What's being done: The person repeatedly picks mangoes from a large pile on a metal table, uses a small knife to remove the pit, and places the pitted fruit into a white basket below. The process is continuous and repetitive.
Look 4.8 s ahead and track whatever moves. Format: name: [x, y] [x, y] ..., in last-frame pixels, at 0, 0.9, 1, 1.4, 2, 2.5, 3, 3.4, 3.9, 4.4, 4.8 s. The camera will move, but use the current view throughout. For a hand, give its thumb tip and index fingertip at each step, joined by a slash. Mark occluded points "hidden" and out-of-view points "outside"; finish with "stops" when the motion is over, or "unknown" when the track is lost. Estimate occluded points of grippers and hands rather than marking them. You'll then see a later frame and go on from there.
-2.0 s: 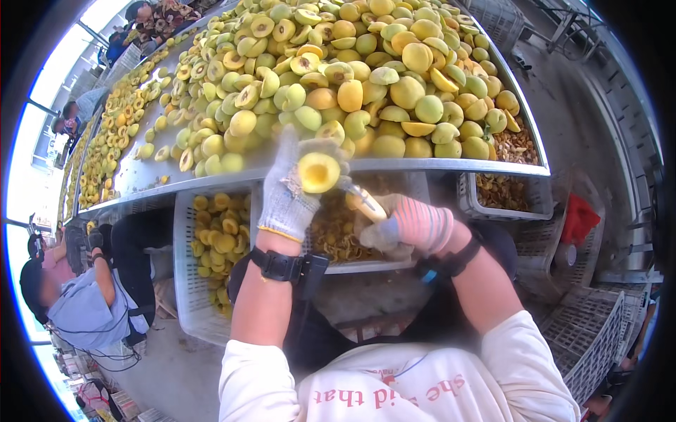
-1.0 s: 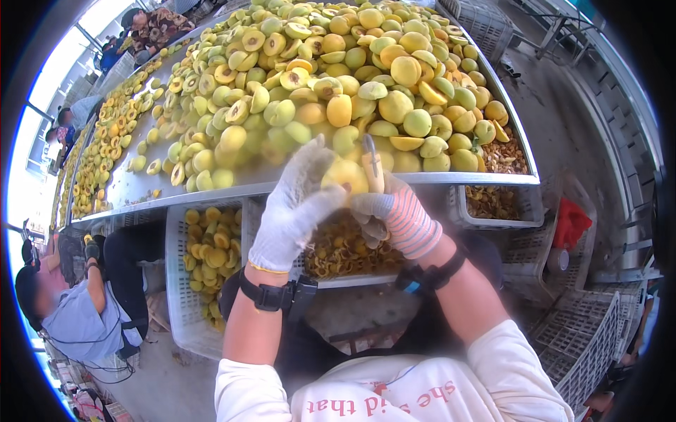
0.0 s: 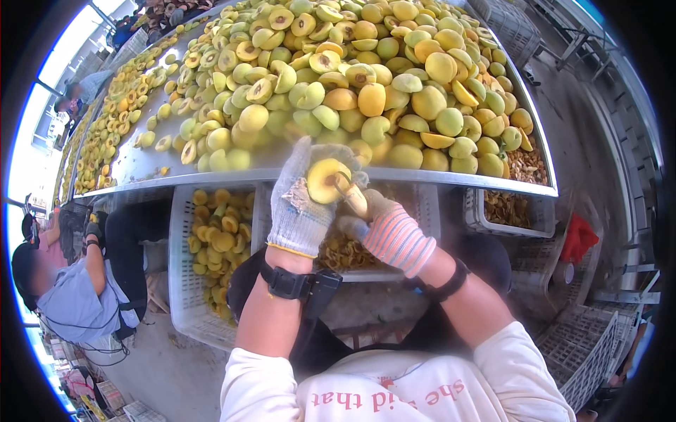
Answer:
small wooden-handled pitting knife: [352, 195] [352, 195] [350, 195] [347, 209] [360, 226] [369, 242] [399, 221] [387, 217] [371, 190] [352, 198] [342, 206]
yellow fruit half: [327, 180] [333, 181] [333, 181] [338, 182] [359, 207] [376, 229] [280, 206] hidden hidden hidden hidden
yellow fruit half: hidden hidden hidden hidden hidden hidden hidden hidden [290, 148] [329, 185] [324, 189]
left hand: [317, 153]/[334, 150] [299, 144]/[335, 152] [299, 146]/[330, 152] [313, 148]/[335, 155] [377, 183]/[378, 183] [389, 196]/[393, 214] [255, 158]/[293, 173] [306, 140]/[283, 116] [288, 127]/[286, 125] [282, 150]/[323, 143] [280, 146]/[325, 155]
right hand: [339, 225]/[353, 204] [346, 222]/[359, 205] [348, 220]/[358, 207] [328, 247]/[325, 230] [347, 258]/[350, 249] [363, 278]/[355, 265] [403, 241]/[413, 228] [385, 240]/[396, 224] [353, 218]/[364, 202] [341, 221]/[353, 205] [339, 234]/[346, 217]

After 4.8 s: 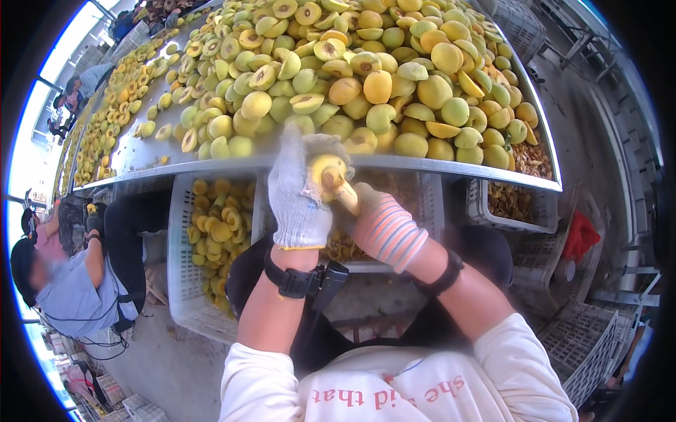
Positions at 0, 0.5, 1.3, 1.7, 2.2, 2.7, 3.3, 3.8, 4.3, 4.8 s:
small wooden-handled pitting knife: [345, 194] [377, 172] [375, 195] [374, 200] [368, 211] [366, 216] [362, 196] [364, 221] [371, 221] [403, 213]
yellow fruit half: [327, 175] [338, 169] [354, 181] [358, 189] [357, 200] [355, 210] [364, 177] [364, 202] [374, 196] [237, 202]
left hand: [283, 130]/[329, 140] [342, 161]/[344, 137] [335, 143]/[366, 150] [340, 142]/[372, 162] [351, 155]/[370, 184] [365, 173]/[366, 191] [367, 151]/[378, 162] [387, 182]/[384, 179] [364, 151]/[387, 176] [236, 158]/[229, 154]
right hand: [341, 223]/[349, 206] [352, 196]/[360, 177] [386, 216]/[394, 199] [391, 213]/[394, 200] [383, 225]/[385, 217] [384, 228]/[388, 217] [363, 222]/[356, 210] [350, 252]/[351, 249] [360, 262]/[369, 259] [393, 243]/[401, 227]

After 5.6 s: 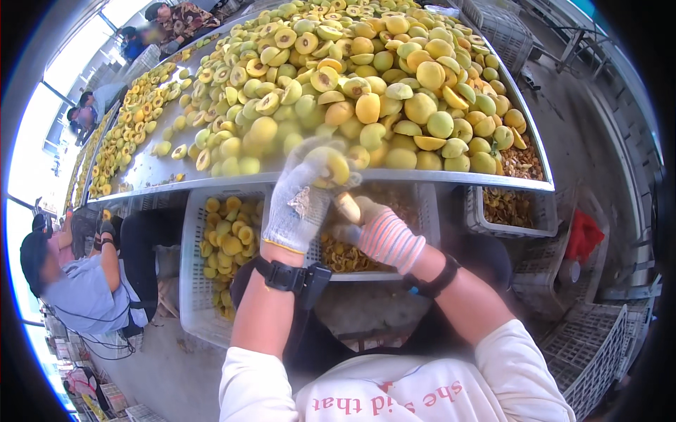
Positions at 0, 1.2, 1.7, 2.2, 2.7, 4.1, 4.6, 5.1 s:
small wooden-handled pitting knife: [346, 205] [355, 221] [372, 218] [380, 226] [360, 190] [370, 221] [396, 205] [409, 169]
yellow-green fruit half: [328, 167] [343, 196] [326, 190] hidden hidden hidden hidden hidden
yellow-green fruit half: [307, 127] [307, 127] [305, 142] [304, 157] [329, 173] [322, 193] hidden hidden
yellow fruit half: [357, 157] [357, 157] [357, 157] [357, 157] [357, 157] [357, 157] [368, 170] [382, 187]
left hand: [317, 151]/[329, 141] [322, 155]/[349, 170] [293, 149]/[334, 161] [304, 149]/[282, 140] [326, 167]/[320, 146] [280, 149]/[331, 157] [372, 161]/[342, 156] [364, 191]/[376, 159]
right hand: [331, 234]/[343, 216] [339, 244]/[347, 235] [364, 257]/[370, 252] [398, 236]/[401, 230] [341, 216]/[352, 202] [385, 241]/[391, 232] [397, 226]/[408, 214] [387, 186]/[385, 186]

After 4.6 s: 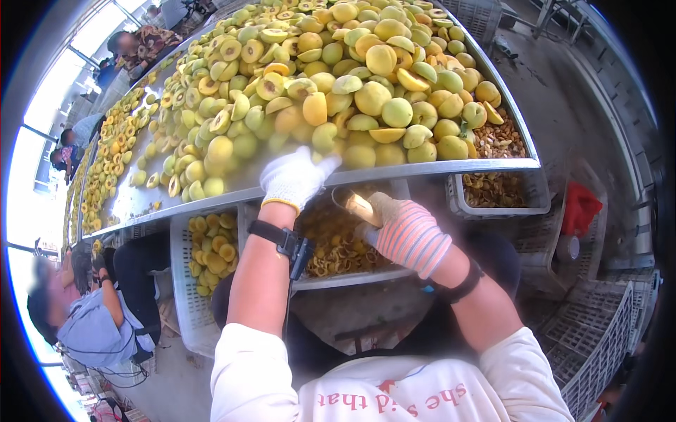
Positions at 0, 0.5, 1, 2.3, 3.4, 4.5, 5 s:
small wooden-handled pitting knife: [359, 207] [361, 169] [320, 198] [351, 218] [331, 199] [325, 201] [319, 211]
yellow fruit half: [317, 179] [331, 195] [288, 200] [285, 212] hidden hidden hidden
yellow-green fruit half: [285, 157] [285, 157] [285, 157] [285, 157] [267, 171] [296, 191] [300, 196]
left hand: [332, 162]/[303, 160] [317, 200]/[321, 165] [263, 175]/[288, 163] [244, 173]/[292, 178] [238, 159]/[269, 149] [283, 181]/[292, 168] [276, 181]/[292, 171]
right hand: [362, 230]/[374, 214] [336, 193]/[340, 190] [303, 224]/[321, 199] [344, 253]/[355, 240] [317, 227]/[332, 208] [311, 228]/[323, 204] [321, 235]/[319, 213]

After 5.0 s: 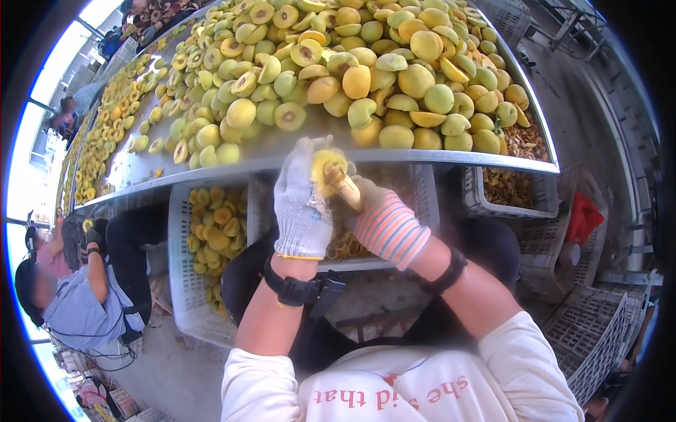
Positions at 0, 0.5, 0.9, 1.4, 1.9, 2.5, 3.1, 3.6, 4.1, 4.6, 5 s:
small wooden-handled pitting knife: [346, 189] [339, 198] [350, 200] [344, 204] [348, 207] [345, 211] [347, 211] [348, 211] [403, 192] [385, 187] [385, 154]
yellow-green fruit half: [328, 171] [334, 172] [350, 176] [342, 177] [348, 181] [350, 190] [353, 190] [351, 182] [225, 210] hidden hidden
yellow-green fruit half: [289, 116] [289, 116] [289, 116] [289, 116] [289, 116] [289, 116] [289, 116] [289, 116] [289, 116] [320, 141] [355, 170]
left hand: [309, 151]/[323, 144] [327, 147]/[337, 141] [355, 148]/[352, 141] [335, 148]/[338, 146] [349, 152]/[351, 150] [357, 165]/[360, 162] [354, 161]/[362, 161] [344, 138]/[367, 158] [224, 174]/[224, 163] [316, 131]/[293, 110] [350, 190]/[358, 120]
right hand: [347, 215]/[346, 192] [328, 236]/[329, 218] [332, 239]/[336, 228] [326, 241]/[333, 233] [332, 241]/[334, 232] [333, 251]/[345, 251] [334, 253]/[344, 252] [344, 254]/[350, 252] [386, 228]/[390, 221] [365, 217]/[368, 208] [357, 175]/[359, 174]

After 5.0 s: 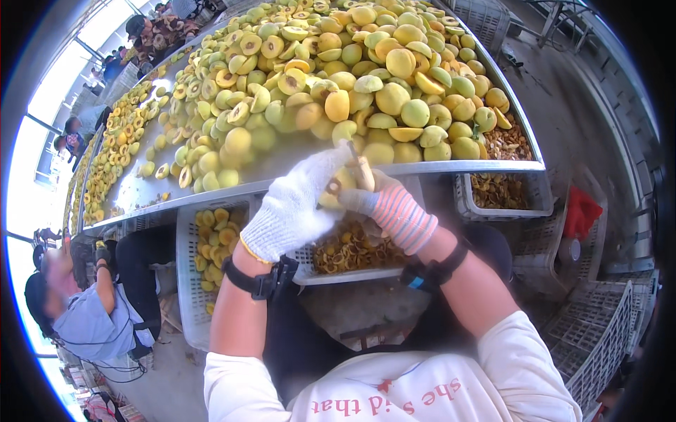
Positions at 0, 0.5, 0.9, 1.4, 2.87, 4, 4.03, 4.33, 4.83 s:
small wooden-handled pitting knife: [363, 172] [337, 199] [331, 213] [325, 223] [384, 203] [329, 196] [329, 196] [328, 199] [331, 206]
yellow-green fruit half: [336, 189] [307, 190] [306, 196] [313, 198] hidden hidden hidden hidden hidden
yellow-green fruit half: [343, 133] [343, 133] [343, 133] [343, 133] [346, 134] [290, 178] [291, 178] [300, 179] [303, 193]
left hand: [336, 207]/[337, 144] [275, 157]/[313, 153] [282, 157]/[318, 172] [303, 153]/[328, 177] [350, 134]/[320, 123] [273, 167]/[296, 149] [273, 167]/[295, 149] [279, 171]/[295, 152] [283, 160]/[318, 164]
right hand: [338, 193]/[343, 192] [323, 222]/[340, 204] [324, 235]/[329, 217] [315, 254]/[318, 247] [385, 225]/[395, 212] [316, 224]/[326, 211] [316, 223]/[326, 211] [318, 227]/[321, 218] [333, 228]/[335, 205]

